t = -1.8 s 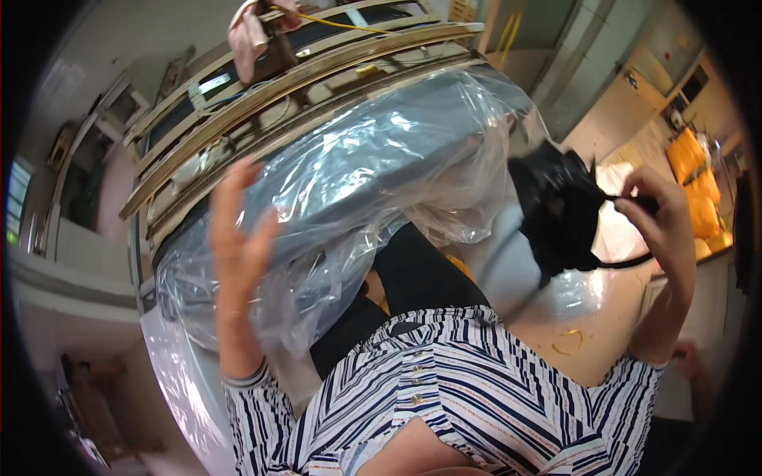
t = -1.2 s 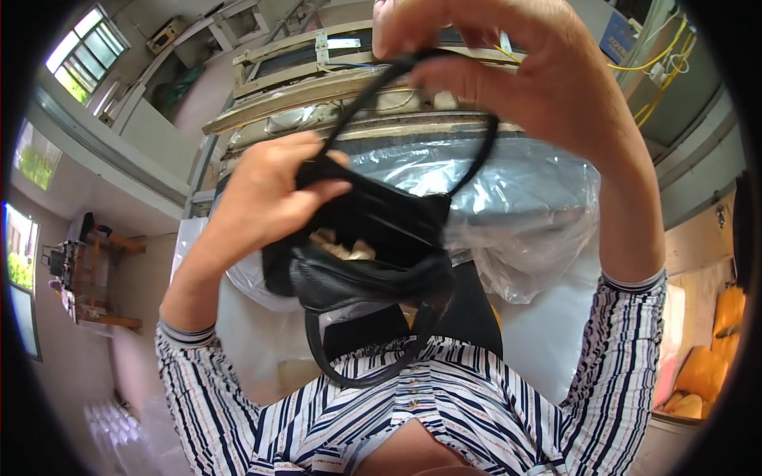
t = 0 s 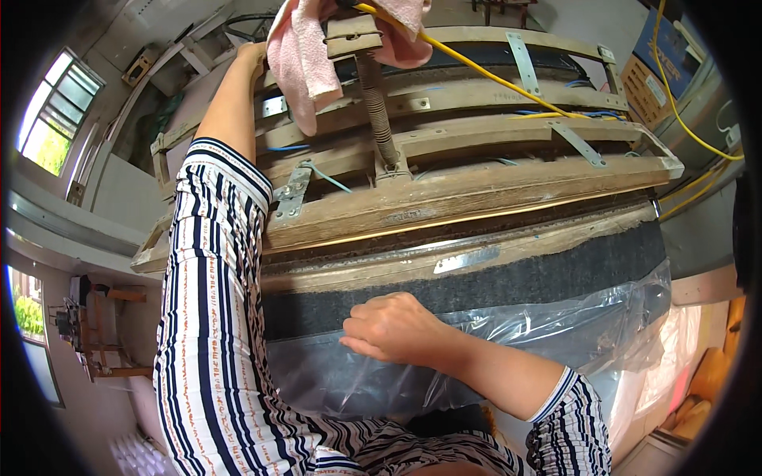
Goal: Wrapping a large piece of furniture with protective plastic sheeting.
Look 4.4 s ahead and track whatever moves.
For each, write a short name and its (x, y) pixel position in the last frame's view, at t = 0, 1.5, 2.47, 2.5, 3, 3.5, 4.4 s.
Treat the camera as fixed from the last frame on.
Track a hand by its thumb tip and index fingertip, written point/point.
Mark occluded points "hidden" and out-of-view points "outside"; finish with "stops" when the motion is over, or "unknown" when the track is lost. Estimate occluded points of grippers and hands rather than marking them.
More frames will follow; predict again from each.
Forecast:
clear plastic sheet: (500, 339) (505, 337) (472, 396) (473, 395) (476, 378) (394, 392) (376, 405)
left hand: (278, 39)/(272, 45) (592, 326)/(582, 320) (186, 318)/(190, 312) (190, 313)/(194, 307) (191, 307)/(193, 303) (196, 310)/(199, 307) (208, 294)/(206, 287)
right hand: (350, 342)/(369, 335) (634, 294)/(635, 285) (604, 436)/(604, 434) (611, 440)/(611, 437) (704, 302)/(707, 283) (690, 306)/(702, 283) outside

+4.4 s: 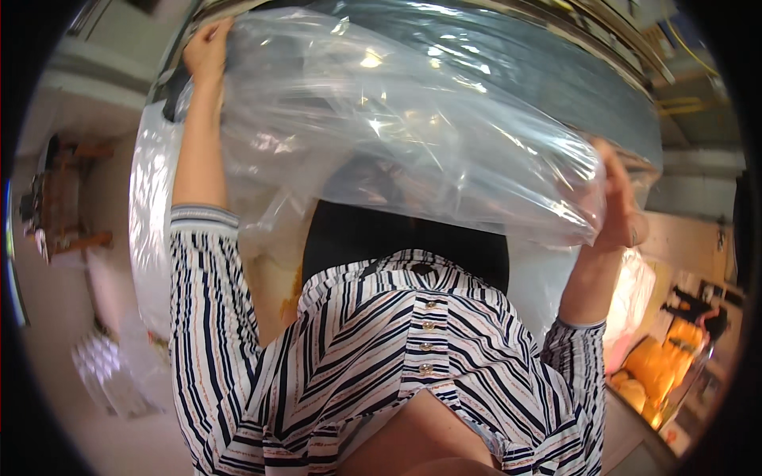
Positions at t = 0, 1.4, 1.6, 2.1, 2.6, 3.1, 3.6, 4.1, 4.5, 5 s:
clear plastic sheet: (405, 137) (430, 140) (430, 138) (430, 136) (430, 114) (443, 141) (425, 81) (442, 91) (458, 88) (456, 89)
left hand: (230, 21)/(223, 24) (199, 58)/(194, 60) (195, 60)/(190, 62) (197, 56)/(191, 60) (176, 69)/(176, 67) (129, 158)/(132, 152) (59, 143)/(57, 130) outside outside outside
right hand: (603, 232)/(582, 180) (524, 131)/(517, 130) (537, 129)/(533, 126) (522, 128)/(519, 123) (541, 41)/(541, 41) (531, 45)/(531, 43) outside (605, 35)/(604, 38) (613, 39)/(628, 48) (625, 40)/(630, 54)

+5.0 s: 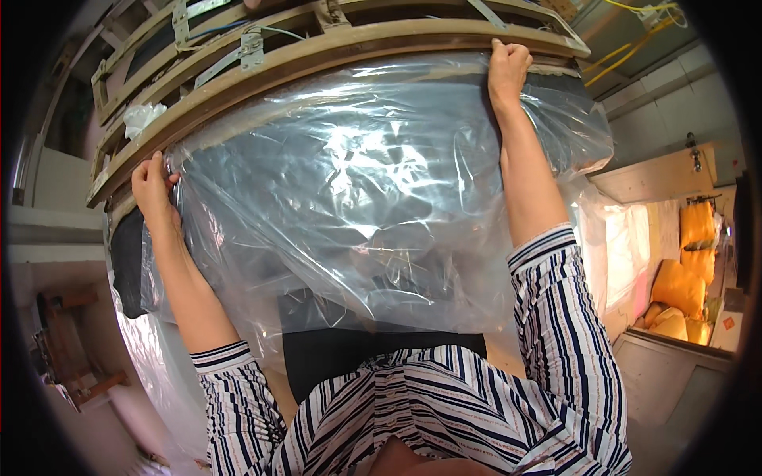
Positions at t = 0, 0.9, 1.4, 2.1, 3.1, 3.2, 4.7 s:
clear plastic sheet: (351, 190) (361, 235) (395, 241) (410, 198) (302, 246) (301, 246) (317, 198)
left hand: (158, 153)/(157, 160) (146, 316)/(140, 312) (422, 116)/(432, 97) (213, 125)/(212, 107) (96, 227)/(101, 226) (100, 215)/(104, 214) (72, 248)/(74, 249)
right hand: (493, 41)/(505, 49) (417, 126)/(427, 125) (438, 154)/(457, 122) (523, 123)/(531, 110) (555, 85)/(561, 75) (555, 76)/(557, 67) (686, 135)/(677, 122)

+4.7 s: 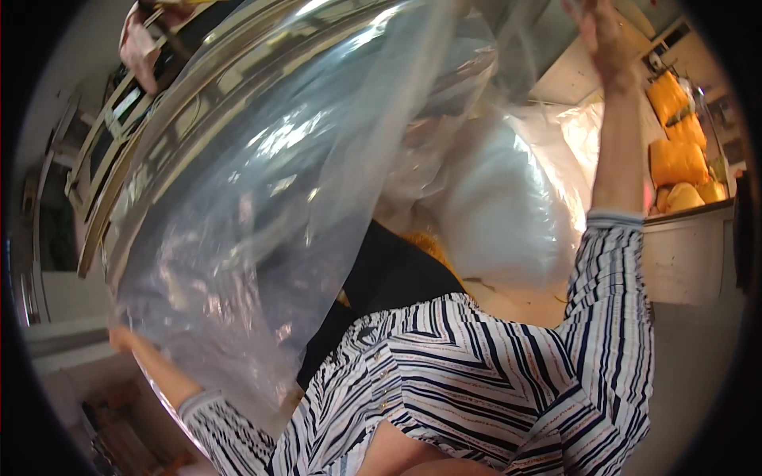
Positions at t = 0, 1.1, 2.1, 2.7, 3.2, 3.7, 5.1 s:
clear plastic sheet: (280, 196) (372, 196) (345, 232) (322, 216) (319, 232) (296, 235) (277, 215)
left hand: (109, 328)/(111, 329) (120, 382)/(116, 386) (128, 429)/(133, 428) (126, 395)/(132, 394) (135, 414)/(137, 407) (155, 440)/(153, 436) (113, 289)/(112, 296)
right hand: outside (520, 44)/(521, 47) (490, 51)/(494, 50) (464, 1)/outside (384, 114)/(372, 91) (351, 74)/(351, 72) outside

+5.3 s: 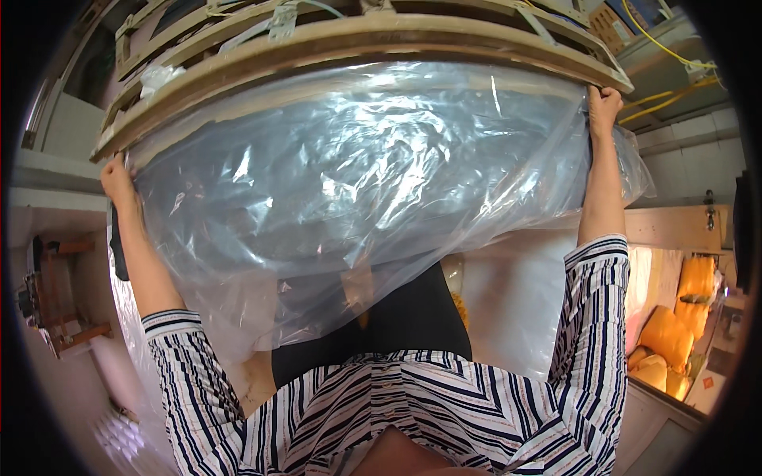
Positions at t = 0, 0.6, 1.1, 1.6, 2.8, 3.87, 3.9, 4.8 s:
clear plastic sheet: (363, 184) (371, 186) (392, 183) (426, 180) (388, 247) (352, 204) (349, 194) (330, 174)
left hand: (117, 149)/(120, 154) (103, 167)/(107, 172) (83, 221)/(76, 214) (267, 161)/(263, 161) (202, 303)/(199, 306) (102, 239)/(104, 230) (94, 223)/(96, 213) (152, 128)/(143, 141)
right hand: (590, 86)/(601, 90) (604, 83)/(593, 80) (546, 148)/(559, 127) (545, 101)/(565, 97) (498, 107)/(499, 101) (540, 62)/(534, 57) (555, 54)/(549, 47) (529, 67)/(548, 69)

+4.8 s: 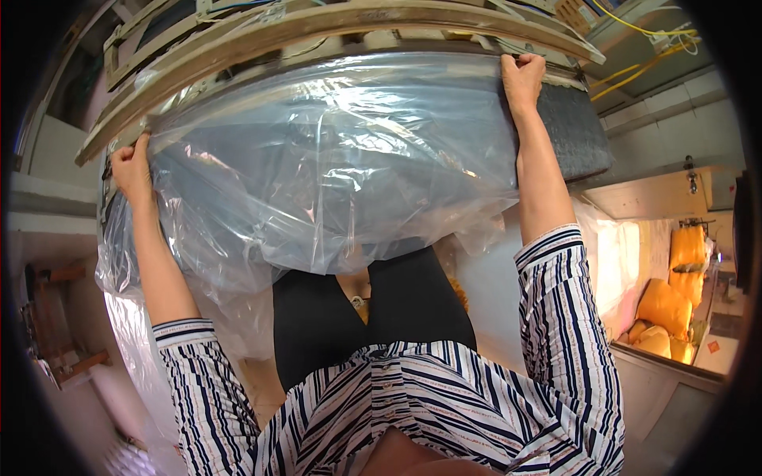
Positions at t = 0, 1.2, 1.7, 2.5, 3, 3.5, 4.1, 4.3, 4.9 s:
clear plastic sheet: (327, 167) (272, 158) (286, 150) (235, 181) stops
clear plastic sheet: hidden (549, 284) (539, 289) (572, 319) (548, 283) (487, 236) (351, 229) (360, 233) (481, 271)
left hand: (143, 135)/(134, 150) (107, 205)/(102, 205) (105, 174)/(98, 174) (496, 322)/(484, 313) (517, 304)/(495, 280) (438, 39)/(413, 46) (200, 217)/(207, 218) (218, 230)/(221, 230) (343, 216)/(349, 192)
right hand: (507, 57)/(525, 58) (558, 243)/(555, 244) (563, 279)/(563, 283) (541, 399)/(542, 391) (518, 282)/(558, 235) (480, 335)/(491, 298) (403, 85)/(430, 42) (382, 104)/(390, 85) (492, 324)/(495, 325)

